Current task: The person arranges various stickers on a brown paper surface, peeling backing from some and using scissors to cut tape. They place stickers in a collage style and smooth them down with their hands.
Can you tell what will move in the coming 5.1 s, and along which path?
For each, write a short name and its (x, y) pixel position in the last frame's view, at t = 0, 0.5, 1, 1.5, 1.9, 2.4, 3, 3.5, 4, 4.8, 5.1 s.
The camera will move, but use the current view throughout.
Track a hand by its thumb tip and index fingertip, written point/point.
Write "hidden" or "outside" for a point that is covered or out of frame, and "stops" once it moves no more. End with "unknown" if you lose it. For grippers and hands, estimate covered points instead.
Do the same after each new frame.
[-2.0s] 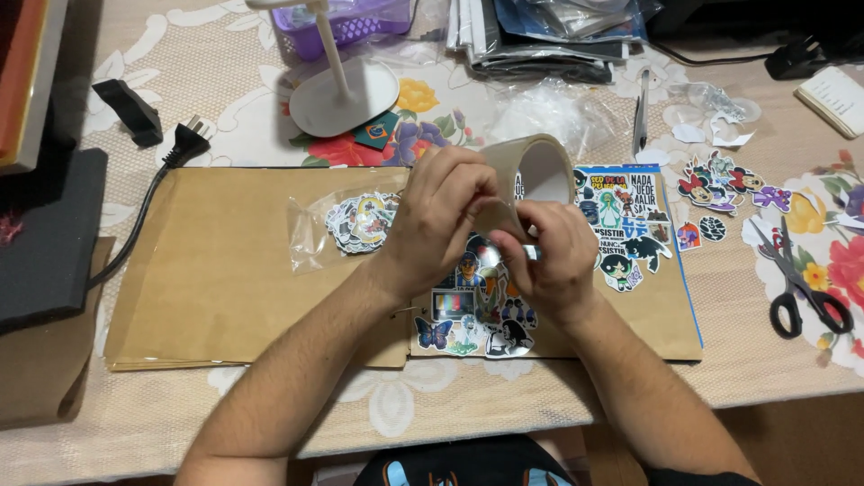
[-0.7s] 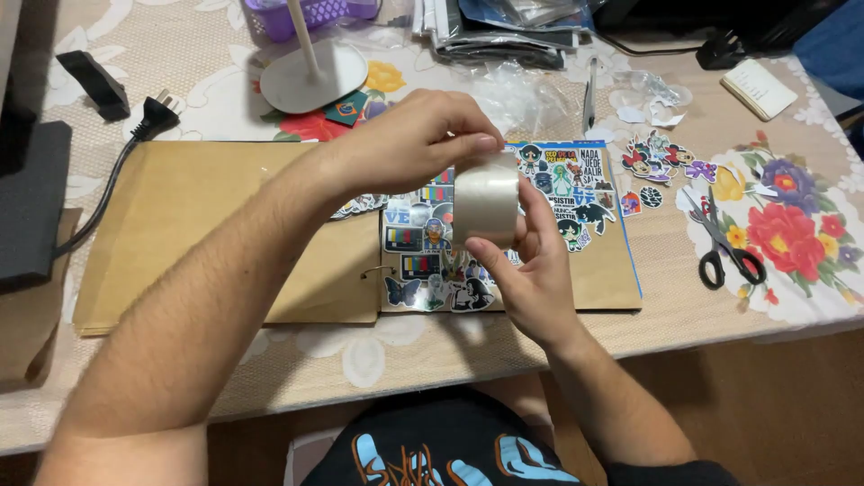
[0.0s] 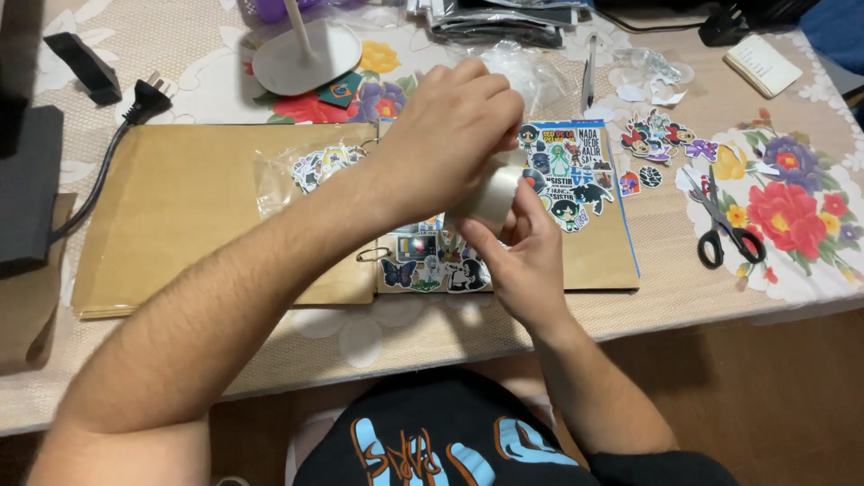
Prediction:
roll of clear packing tape: (491, 193) (520, 195) (499, 218) (501, 218) (515, 219) (514, 219) (515, 219) (515, 218) (514, 205) (521, 218) (522, 218)
black-handled scissors: (718, 220) (718, 220) (718, 220) (720, 217) (732, 228) (629, 225) (610, 203) (608, 202) (595, 195) (599, 182) (634, 174)
left hand: (512, 142)/(503, 136) (515, 178)/(525, 154) (534, 172)/(527, 171) (543, 164)/(543, 160) (532, 155)/(542, 164) (522, 150)/(538, 168) (533, 145)/(540, 162) (529, 145)/(542, 164) (428, 99)/(419, 55) (544, 181)/(563, 85) (542, 183)/(558, 70)
right hand: (460, 220)/(480, 188) (480, 212)/(496, 193) (562, 233)/(582, 204) (714, 245)/(743, 235) (725, 265)/(731, 235) (620, 276)/(619, 235) (606, 251)/(605, 209) (603, 247)/(615, 214) (598, 243)/(597, 206) (610, 183)/(620, 178) (625, 195)/(644, 168)

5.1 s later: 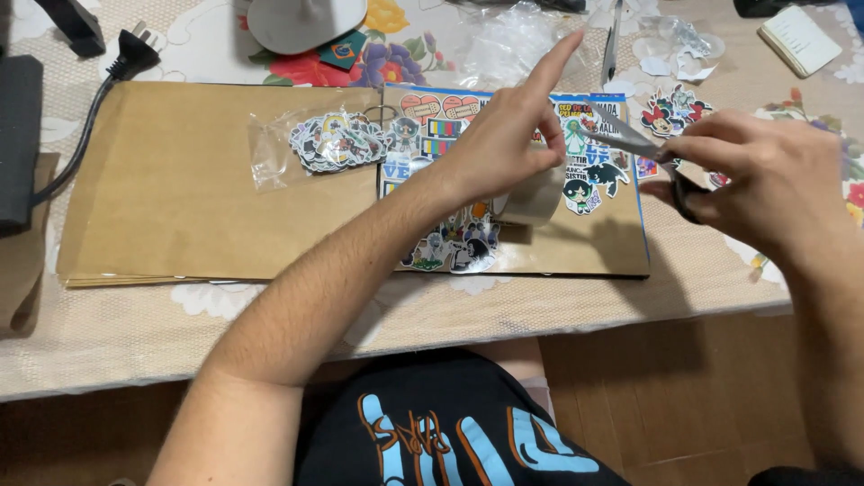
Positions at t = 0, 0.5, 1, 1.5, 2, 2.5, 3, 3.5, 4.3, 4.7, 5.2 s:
roll of clear packing tape: (531, 197) (528, 198) (531, 193) (527, 194) (530, 194) (535, 180) (537, 181) (525, 182) (524, 190) (528, 188) (521, 185)
black-handled scissors: (653, 154) (615, 182) (609, 176) (612, 176) (608, 168) (598, 184) (574, 172) (656, 186) (613, 188) (612, 181) (610, 180)
left hand: (554, 161)/(581, 34) (553, 159)/(578, 31) (556, 153)/(583, 30) (566, 159)/(583, 21) (546, 163)/(585, 36) (548, 148)/(561, 8) (553, 135)/outside (571, 136)/outside (565, 133)/outside (572, 138)/outside (575, 134)/outside
right hand: (642, 177)/(665, 148) (613, 224)/(619, 183) (601, 219)/(605, 183) (603, 216)/(608, 183) (604, 187)/(614, 167) (544, 213)/(583, 203) (529, 177)/(563, 181) (646, 247)/(639, 191) (604, 248)/(612, 203) (605, 244)/(616, 197) (608, 241)/(618, 198)

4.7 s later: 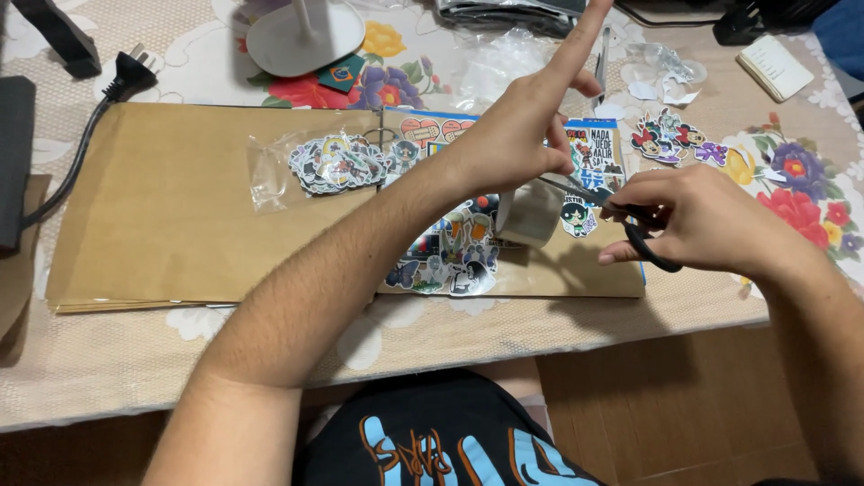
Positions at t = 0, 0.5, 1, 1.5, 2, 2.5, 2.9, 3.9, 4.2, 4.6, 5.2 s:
roll of clear packing tape: (529, 212) (523, 208) (526, 207) (525, 207) (525, 204) (524, 204) (525, 202) (527, 205) (530, 198) (528, 197) (488, 47)
black-handled scissors: (610, 205) (609, 204) (612, 203) (616, 202) (651, 181) (699, 241) stops
strip of clear tape: hidden hidden hidden hidden outside outside outside outside outside (463, 11) (296, 34)
left hand: (571, 163)/(598, 1) (574, 159)/(600, 2) (574, 155)/outside (550, 168)/(565, 6) (536, 163)/(566, 20) (537, 159)/(560, 19) (535, 156)/(560, 19) (534, 161)/(554, 21) (534, 157)/(552, 20) (567, 170)/outside (259, 190)/(209, 43)
right hand: (605, 265)/(614, 219) (607, 262)/(615, 220) (611, 259)/(623, 219) (612, 250)/(626, 217) (635, 210)/(666, 189) (702, 254)/(713, 232) (559, 186)/(582, 181) (560, 180)/(601, 159) (532, 210)/(554, 179) (519, 232)/(538, 190) (488, 70)/(483, 62)

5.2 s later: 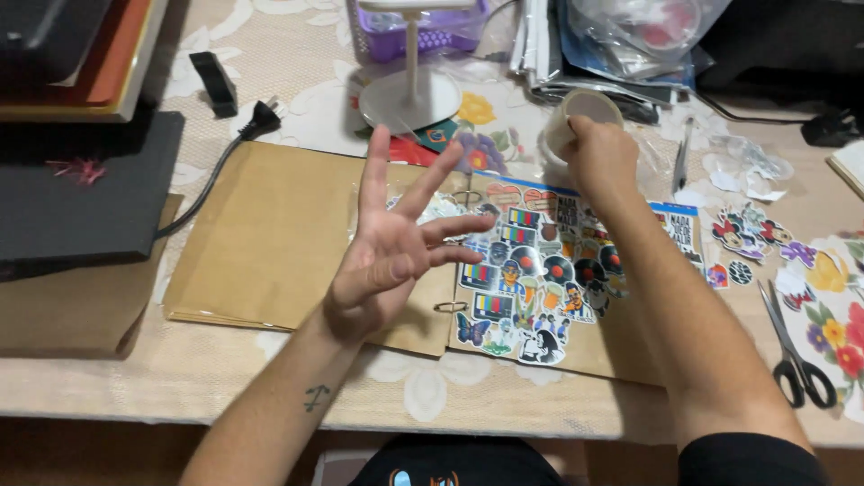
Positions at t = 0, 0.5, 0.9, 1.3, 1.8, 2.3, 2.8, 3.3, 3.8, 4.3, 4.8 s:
strip of clear tape: (463, 134) (419, 123) (400, 124) (253, 99) (306, 110) (331, 117) (376, 130) (384, 121) (380, 13) (389, 3) (394, 5)
strip of clear tape: (494, 217) (477, 189) (452, 180) (423, 71) outside outside hidden hidden hidden hidden hidden
left hand: (417, 265)/(377, 126) (406, 270)/(335, 132) (409, 267)/(322, 138) (376, 218)/(216, 149) (376, 217)/(249, 145) (373, 221)/(260, 143) (351, 223)/(314, 128) (360, 215)/(307, 128) (325, 198)/(298, 137) (319, 198)/(300, 136) (319, 199)/(312, 141)
right hand: (579, 148)/(574, 141) (478, 198)/(459, 200) (469, 189)/(463, 185) (431, 82)/(433, 90) outside/(451, 32) outside/(440, 28) (433, 90)/(413, 96) (392, 101)/(395, 109) (382, 9)/(394, 28) outside/(398, 20) outside/(399, 23)

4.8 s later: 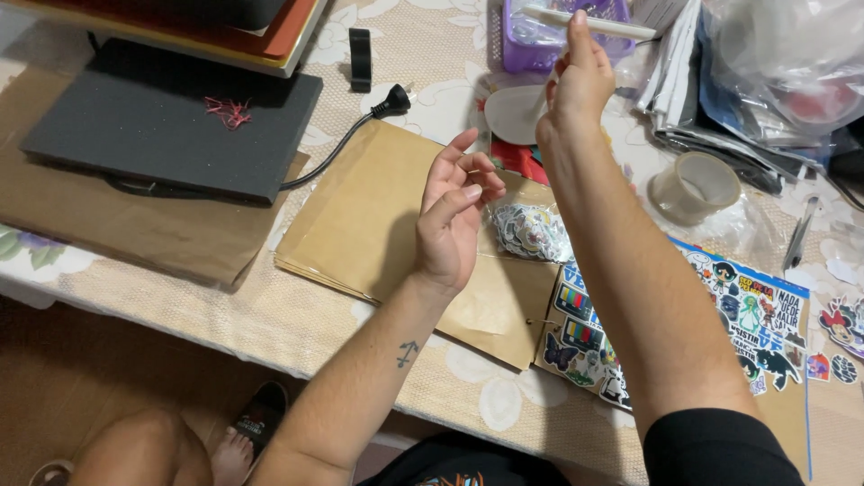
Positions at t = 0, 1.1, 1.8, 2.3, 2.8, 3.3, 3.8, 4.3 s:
strip of clear tape: hidden (563, 180) (659, 272) (712, 277) (755, 330) (777, 365) (780, 363) (794, 367)
left hand: (475, 193)/(475, 137) (538, 205)/(528, 180) (627, 305)/(646, 272) (696, 326)/(677, 249) (761, 343)/(751, 327) (767, 367)/(761, 365) (768, 365)/(764, 361) (779, 366)/(775, 360)
right hand: (577, 14)/(570, 42) (593, 186)/(591, 173) (665, 288)/(675, 260) (731, 301)/(714, 300) (786, 348)/(758, 328) outside outside outside

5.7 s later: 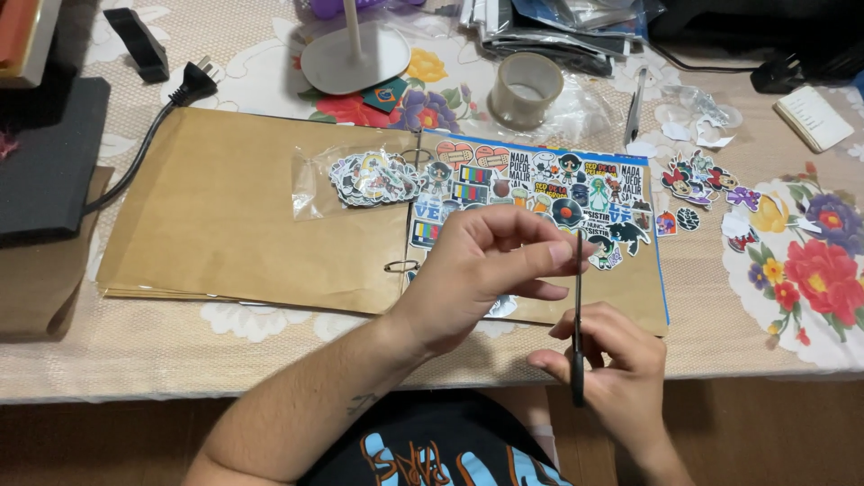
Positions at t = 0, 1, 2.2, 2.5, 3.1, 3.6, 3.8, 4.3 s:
black-handled scissors: (578, 331) (616, 310) (606, 274) (609, 281) (456, 222) (462, 222) (467, 227) (675, 305)
strip of clear tape: (582, 250) (288, 55) (279, 55) (265, 37) (414, 244) (430, 249) (427, 253) (391, 260)
left hand: (566, 253)/(567, 250) (301, 76)/(272, 50) (283, 69)/(256, 48) (269, 36)/(256, 36) (398, 254)/(410, 234) (419, 259)/(430, 242) (407, 257)/(401, 199) (379, 267)/(385, 248)
right hand: (529, 358)/(557, 342) (595, 338)/(619, 333) (595, 322)/(616, 322) (598, 328)/(620, 326) (422, 258)/(447, 248) (437, 250)/(456, 240) (442, 249)/(467, 247) (662, 295)/(718, 258)

